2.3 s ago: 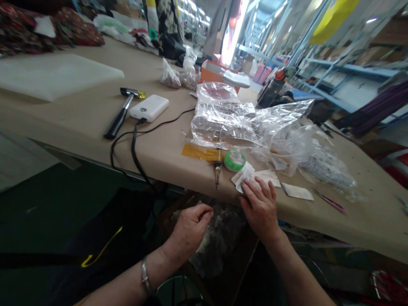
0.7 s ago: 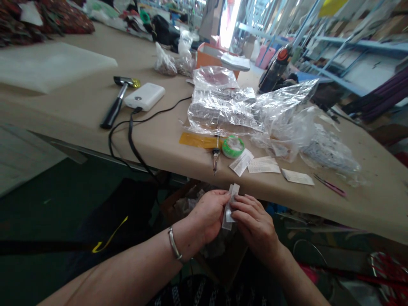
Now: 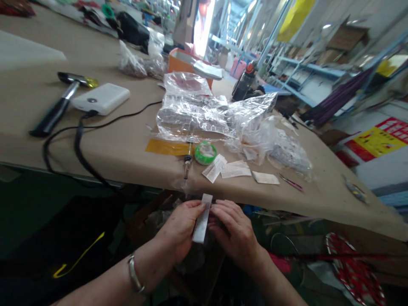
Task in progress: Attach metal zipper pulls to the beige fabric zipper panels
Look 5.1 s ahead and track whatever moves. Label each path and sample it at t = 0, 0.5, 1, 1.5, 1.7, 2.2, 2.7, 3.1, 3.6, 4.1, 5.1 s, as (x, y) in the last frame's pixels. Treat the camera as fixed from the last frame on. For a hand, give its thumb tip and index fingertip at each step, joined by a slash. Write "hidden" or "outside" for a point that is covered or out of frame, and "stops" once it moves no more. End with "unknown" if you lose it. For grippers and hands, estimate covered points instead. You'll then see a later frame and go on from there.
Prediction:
white fabric care label: (202, 218) (206, 220) (202, 230) (198, 216) (199, 217) (201, 238) (197, 253) (192, 243) (187, 240) (180, 232) (185, 190)
white fabric care label: hidden (265, 178) (210, 210) hidden hidden hidden hidden hidden hidden hidden hidden
left hand: (211, 206)/(214, 206) (213, 207)/(216, 209) (215, 206)/(217, 208) (205, 210)/(203, 210) (206, 206)/(205, 209) (212, 219)/(215, 228) (213, 235)/(214, 251) (205, 226)/(205, 237) (202, 225)/(201, 233) (192, 215)/(194, 225) (182, 189)/(186, 196)
right hand: (219, 223)/(214, 211) (262, 196)/(260, 185) (219, 225)/(211, 222) (201, 235)/(192, 233) (199, 238)/(191, 233) (210, 215)/(214, 218) (208, 244)/(201, 232) (207, 223)/(202, 205) (198, 224)/(195, 207) (190, 209)/(194, 213) (190, 190)/(190, 194)

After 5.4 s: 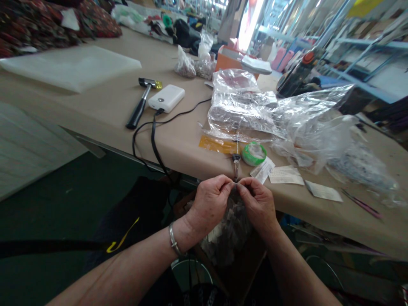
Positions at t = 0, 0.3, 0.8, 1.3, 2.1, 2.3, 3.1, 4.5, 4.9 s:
white fabric care label: hidden hidden (263, 170) (256, 203) (248, 220) (249, 222) (246, 221) (246, 215) (245, 227)
white fabric care label: hidden hidden hidden hidden (282, 193) (253, 217) hidden hidden hidden
left hand: (232, 184)/(234, 192) (233, 183)/(234, 191) (220, 193)/(220, 186) (256, 195)/(261, 204) (257, 205)/(261, 209) (262, 210)/(264, 208) (254, 207)/(257, 210) (254, 207)/(252, 213) (254, 209)/(261, 216)
right hand: (239, 187)/(238, 190) (239, 185)/(237, 189) (261, 190)/(263, 178) (262, 221)/(257, 217) (284, 205)/(278, 200) (257, 230)/(249, 230) (297, 206)/(315, 187) (249, 239)/(239, 235) (262, 234)/(262, 220)

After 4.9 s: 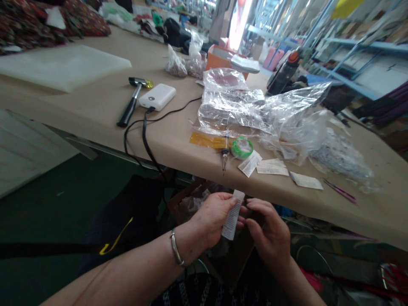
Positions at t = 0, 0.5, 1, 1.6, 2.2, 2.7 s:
white fabric care label: (233, 214) (231, 229) (232, 234) (222, 222) (222, 194) (222, 181)
left hand: (241, 198)/(247, 204) (249, 214)/(248, 224) (253, 224)/(247, 232) (241, 211)/(237, 219) (230, 194)/(229, 208) (221, 180)/(223, 187)
right hand: (247, 220)/(247, 207) (242, 206)/(245, 211) (248, 229)/(238, 217) (235, 213)/(232, 196) (228, 191)/(228, 196) (225, 181)/(225, 185)

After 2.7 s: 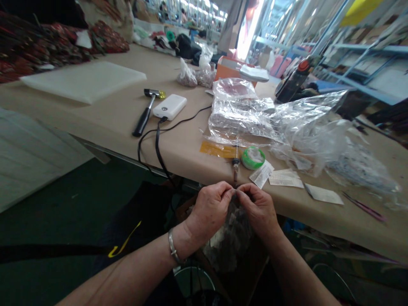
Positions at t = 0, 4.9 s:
left hand: (233, 191)/(235, 199) (195, 273)/(202, 265)

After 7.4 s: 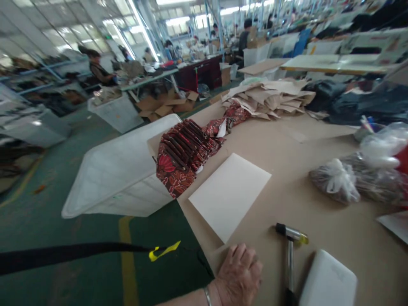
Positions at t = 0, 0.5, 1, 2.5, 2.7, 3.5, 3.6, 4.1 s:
white power bank: (328, 282) (328, 282) (328, 282) hidden (228, 214) (218, 164) (216, 156) (206, 146)
left hand: (262, 282)/(260, 268) (263, 285)/(259, 269) (258, 279)/(263, 268) (115, 194)/(121, 191) (125, 175)/(132, 175) (164, 156)/(167, 158) (166, 155)/(168, 156) (165, 152)/(170, 152)

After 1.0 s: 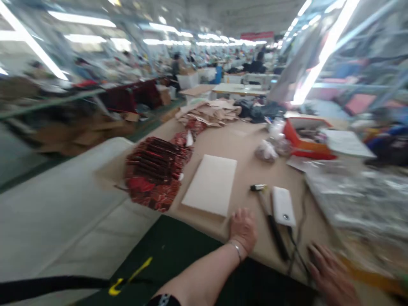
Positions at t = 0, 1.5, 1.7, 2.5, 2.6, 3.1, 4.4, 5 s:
white power bank: (283, 206) hidden (225, 188) (198, 167) (194, 162) (182, 156) (150, 155) hidden
stack of red patterned fabric panels: (155, 167) (155, 167) (155, 167) (155, 167) (155, 167) (152, 162) (148, 167) (130, 166)
left hand: (254, 226)/(254, 219) (82, 239)/(88, 235) (89, 213)/(95, 212) (134, 179)/(137, 181) (136, 177)/(138, 178) (135, 173)/(140, 174) (129, 166)/(136, 170) (99, 169)/(95, 168)

